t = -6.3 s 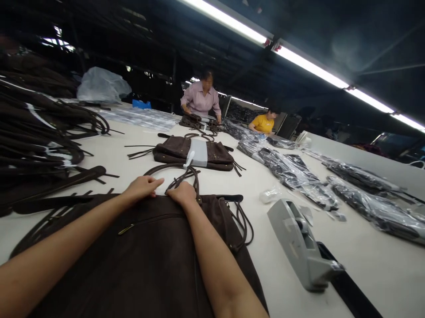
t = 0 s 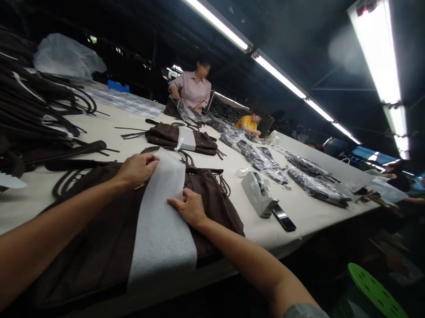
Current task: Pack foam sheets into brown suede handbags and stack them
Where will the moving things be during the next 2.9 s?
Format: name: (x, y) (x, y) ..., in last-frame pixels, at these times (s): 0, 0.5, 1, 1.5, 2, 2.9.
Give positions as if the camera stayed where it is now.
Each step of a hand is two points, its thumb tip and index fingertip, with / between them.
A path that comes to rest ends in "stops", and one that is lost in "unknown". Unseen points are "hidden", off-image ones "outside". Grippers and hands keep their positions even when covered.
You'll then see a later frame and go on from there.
white foam sheet: (163, 221) (166, 213) (168, 222) (168, 225) (169, 227) (164, 228)
left hand: (160, 162)/(159, 165) (173, 149)/(174, 150) (173, 181)/(176, 189) (173, 197)/(171, 204) (174, 203)/(172, 208) (174, 196)/(175, 198)
right hand: (168, 200)/(180, 201) (177, 183)/(178, 187) (181, 180)/(183, 182) (179, 176)/(187, 181) (185, 170)/(186, 180) (182, 191)/(184, 177)

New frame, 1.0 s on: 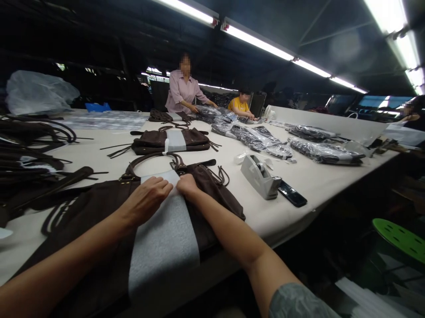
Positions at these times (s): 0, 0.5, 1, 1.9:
left hand: (158, 189)/(166, 196) (164, 205)/(164, 213) (169, 211)/(168, 215) (166, 203)/(170, 205)
right hand: (172, 184)/(174, 186) (169, 181)/(178, 185) (174, 173)/(178, 184) (176, 195)/(175, 180)

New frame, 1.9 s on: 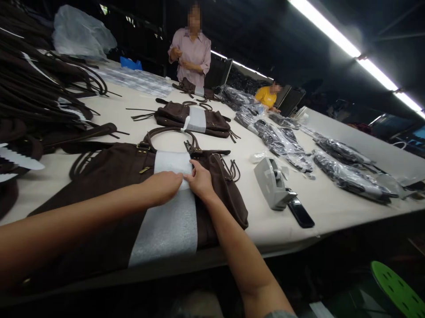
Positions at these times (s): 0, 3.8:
left hand: (176, 181)/(179, 183) (167, 196)/(171, 190)
right hand: (186, 176)/(189, 161) (234, 189)/(230, 196)

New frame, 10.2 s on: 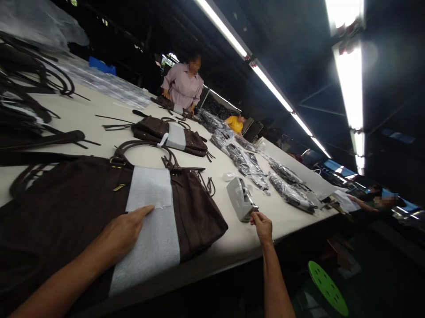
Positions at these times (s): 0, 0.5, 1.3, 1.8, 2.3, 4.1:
piece of clear tape: (251, 211) (256, 218) (152, 204) (144, 205) (147, 208) hidden
left hand: (142, 216)/(151, 206) (140, 216)/(151, 207) (142, 218)/(154, 207) (139, 217)/(153, 211) (136, 220)/(149, 215) unknown
right hand: (252, 212)/(251, 215) (261, 222)/(259, 226) (156, 194)/(154, 200) (144, 199)/(146, 202) (143, 206)/(156, 202) (254, 197)/(250, 204)

